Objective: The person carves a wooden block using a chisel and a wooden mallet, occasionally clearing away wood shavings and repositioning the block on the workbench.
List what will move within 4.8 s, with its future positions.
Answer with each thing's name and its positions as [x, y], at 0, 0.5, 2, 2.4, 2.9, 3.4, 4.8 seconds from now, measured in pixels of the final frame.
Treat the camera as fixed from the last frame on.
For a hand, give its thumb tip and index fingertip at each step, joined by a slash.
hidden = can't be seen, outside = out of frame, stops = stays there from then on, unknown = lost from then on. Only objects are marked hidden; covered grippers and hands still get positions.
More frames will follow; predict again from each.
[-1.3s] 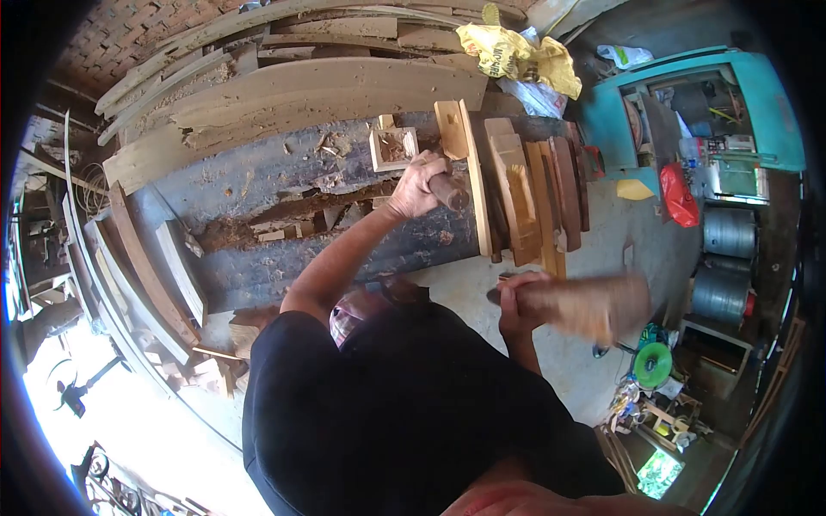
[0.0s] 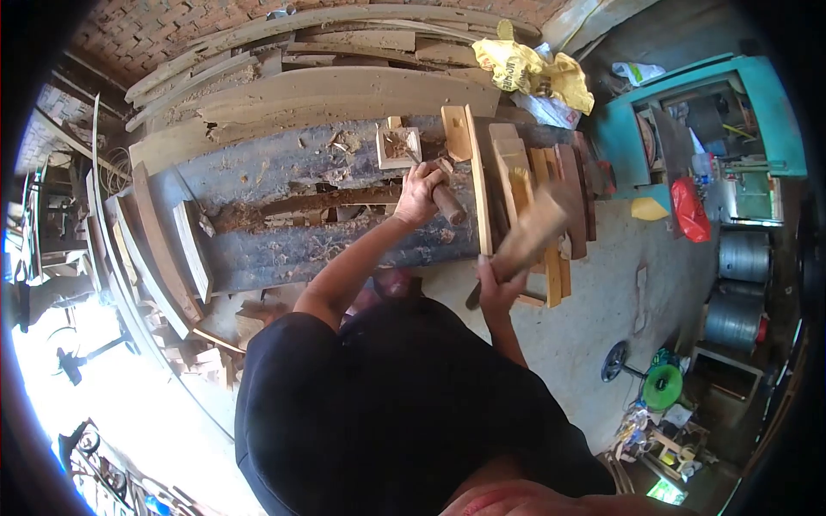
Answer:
wooden-handled chisel: [445, 203] [454, 176] [418, 191] [418, 199] [407, 195] [361, 147] [422, 207]
wooden club mallet: [523, 241] [507, 231] [507, 242] [475, 271] [478, 221] [474, 219] [450, 210]
left hand: [447, 193]/[444, 181] [450, 178]/[455, 161] [428, 193]/[424, 175] [427, 197]/[423, 179] [415, 189]/[411, 170] [392, 150]/[383, 144] [428, 198]/[434, 184]
right hand: [480, 261]/[497, 254] [474, 262]/[492, 250] [470, 272]/[490, 261] [453, 278]/[467, 260] [453, 257]/[472, 246] [457, 258]/[478, 241] [447, 247]/[467, 235]

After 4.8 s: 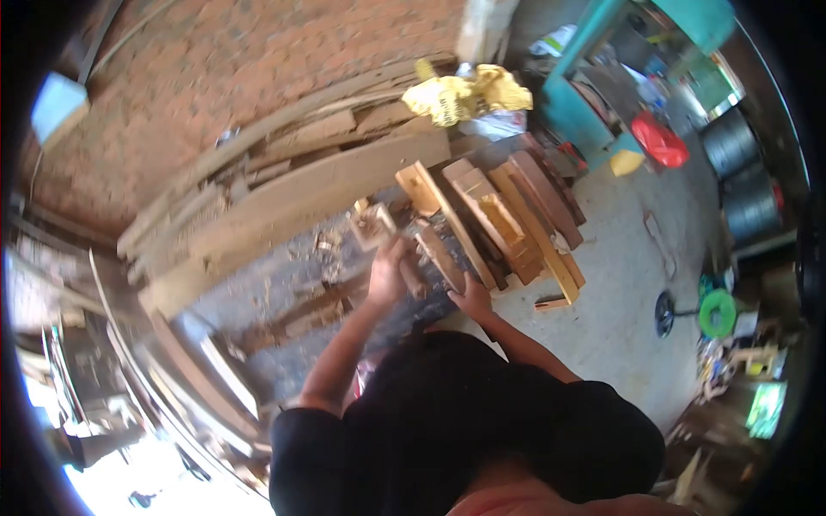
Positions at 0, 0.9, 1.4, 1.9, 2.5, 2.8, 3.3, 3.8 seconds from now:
wooden-handled chisel: [408, 273] [479, 308] hidden hidden [511, 266] stops
left hand: [411, 264]/[409, 250] [487, 305]/[497, 293] [495, 280]/[496, 275] [499, 278]/[503, 260] [519, 341]/[514, 320] [516, 357]/[515, 349] [558, 366]/[573, 356] [570, 325]/[564, 300]
right hand: [452, 294]/[466, 276] [474, 289]/[470, 278] [518, 273]/[516, 255] [518, 279]/[518, 269] [529, 310]/[524, 307] [517, 329]/[515, 326] [560, 336]/[546, 328] [560, 330]/[546, 325]

